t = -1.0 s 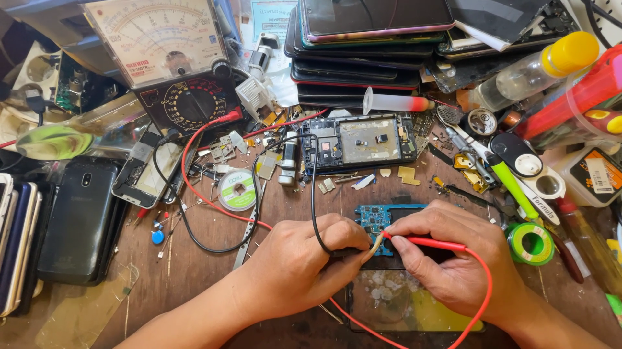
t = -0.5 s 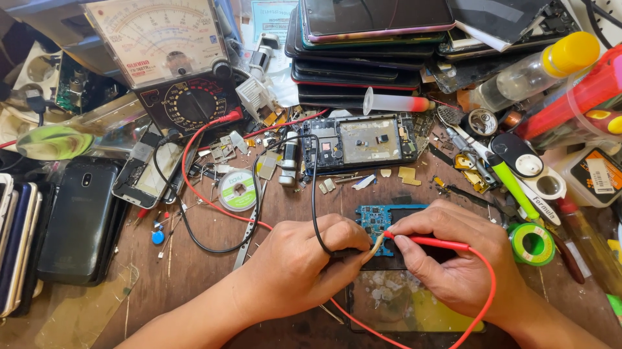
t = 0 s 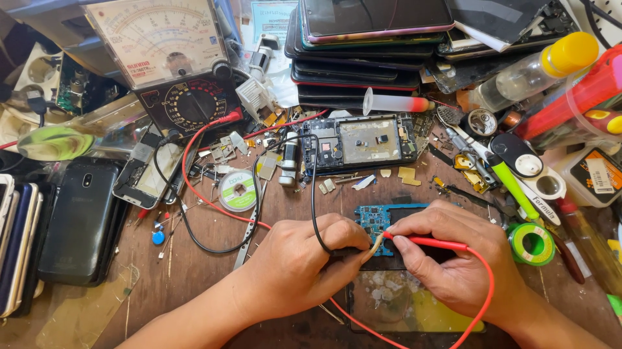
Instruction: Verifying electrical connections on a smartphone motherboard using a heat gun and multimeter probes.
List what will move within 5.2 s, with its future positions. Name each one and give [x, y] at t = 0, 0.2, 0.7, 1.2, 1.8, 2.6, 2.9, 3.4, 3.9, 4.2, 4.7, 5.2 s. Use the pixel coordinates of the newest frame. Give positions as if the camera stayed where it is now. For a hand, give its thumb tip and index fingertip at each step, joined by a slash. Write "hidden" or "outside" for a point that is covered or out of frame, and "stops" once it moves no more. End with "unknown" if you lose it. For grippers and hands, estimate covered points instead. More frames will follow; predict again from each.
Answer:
red multimeter probe: [426, 241] [425, 241] [425, 242] [424, 241] [468, 237] [434, 235] [432, 233] [440, 213] [430, 218] [457, 216] [492, 200] [473, 221]
black multimeter probe: [348, 252] [348, 252] [348, 252] [348, 251] [313, 223] [314, 199] [316, 202] [316, 208] [308, 210] [301, 201] [328, 205] [327, 218]
blue smartphone motherboard: [375, 223] [375, 223] [375, 223] [375, 223] [375, 223] [375, 223] [375, 223] [375, 223] [371, 228] [377, 223] [402, 182] [375, 209]
left hand: [364, 248]/[359, 249] [365, 247]/[359, 249] [364, 248]/[359, 249] [365, 247]/[358, 248] [342, 225]/[335, 214] [340, 204]/[334, 197] [339, 208]/[334, 196] [338, 209]/[331, 201] [332, 207]/[325, 199] [323, 201]/[320, 191] [355, 218]/[358, 176] [369, 246]/[359, 177]
right hand: [397, 238]/[390, 236] [398, 238]/[391, 235] [398, 237]/[391, 236] [399, 237]/[391, 236] [437, 228]/[434, 209] [412, 227]/[401, 221] [411, 227]/[398, 214] [409, 208]/[407, 203] [420, 210]/[404, 207] [429, 222]/[432, 205] [448, 210]/[465, 193] [434, 234]/[446, 218]

